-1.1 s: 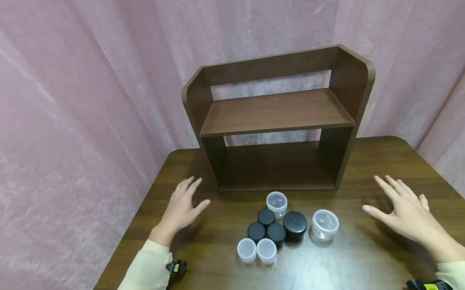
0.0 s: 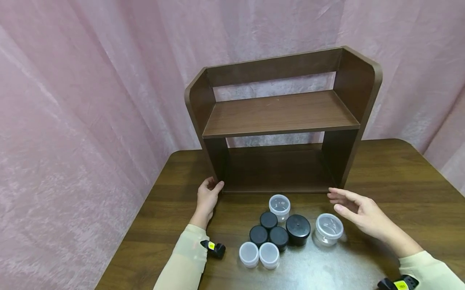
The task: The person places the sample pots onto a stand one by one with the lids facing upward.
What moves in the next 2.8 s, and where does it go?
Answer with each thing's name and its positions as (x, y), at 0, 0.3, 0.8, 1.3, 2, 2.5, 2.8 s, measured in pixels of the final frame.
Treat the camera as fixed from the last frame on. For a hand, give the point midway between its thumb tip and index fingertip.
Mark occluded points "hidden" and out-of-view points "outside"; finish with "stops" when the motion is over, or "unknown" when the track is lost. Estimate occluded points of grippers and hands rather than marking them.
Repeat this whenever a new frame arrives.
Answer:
large clear plastic sample pot: (328, 230) (328, 230) (328, 229) (329, 228) (327, 209) (314, 188) (298, 174)
right hand: (328, 198) (324, 208) (325, 223) (326, 224) (323, 205) (310, 182) (295, 167)

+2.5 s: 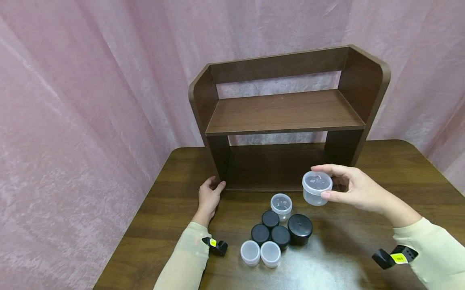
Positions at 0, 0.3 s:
large clear plastic sample pot: (317, 188) (301, 173)
right hand: (313, 182) (298, 166)

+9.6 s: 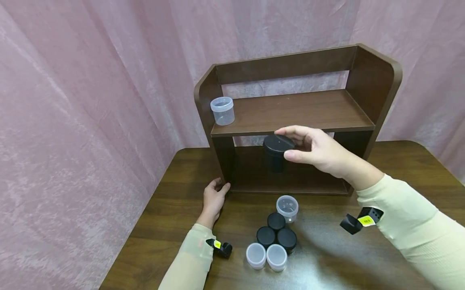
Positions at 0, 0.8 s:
large black sample pot: (278, 152) (244, 110)
right hand: (278, 144) (241, 99)

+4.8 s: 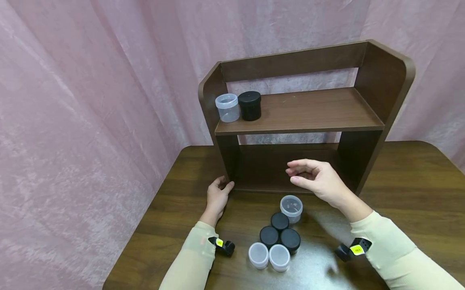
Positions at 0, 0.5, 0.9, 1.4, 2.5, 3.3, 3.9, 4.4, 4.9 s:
large clear plastic sample pot: (291, 209) (291, 209) (291, 209) (291, 209) (291, 208) (291, 207) (293, 204) (295, 198) (297, 193)
right hand: (287, 173) (299, 184) (296, 189) (293, 197) (291, 204) (290, 203) (292, 200) (295, 193) (298, 187)

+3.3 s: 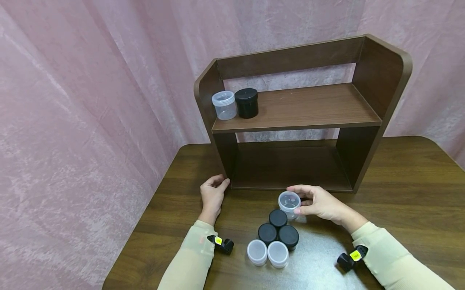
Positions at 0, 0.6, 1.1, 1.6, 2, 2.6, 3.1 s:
large clear plastic sample pot: (289, 205) (291, 202) (293, 196) (295, 190) (296, 185) (294, 166) (289, 133)
right hand: (288, 201) (290, 198) (293, 191) (296, 185) (299, 183) (297, 163) (293, 128)

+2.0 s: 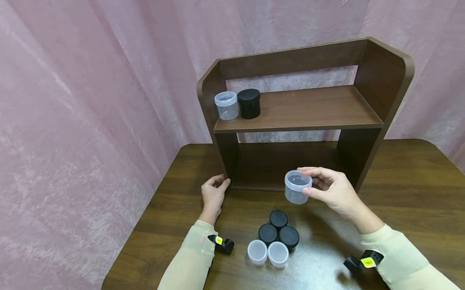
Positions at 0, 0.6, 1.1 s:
large clear plastic sample pot: (298, 186) (296, 167) (292, 134)
right hand: (301, 183) (299, 164) (296, 129)

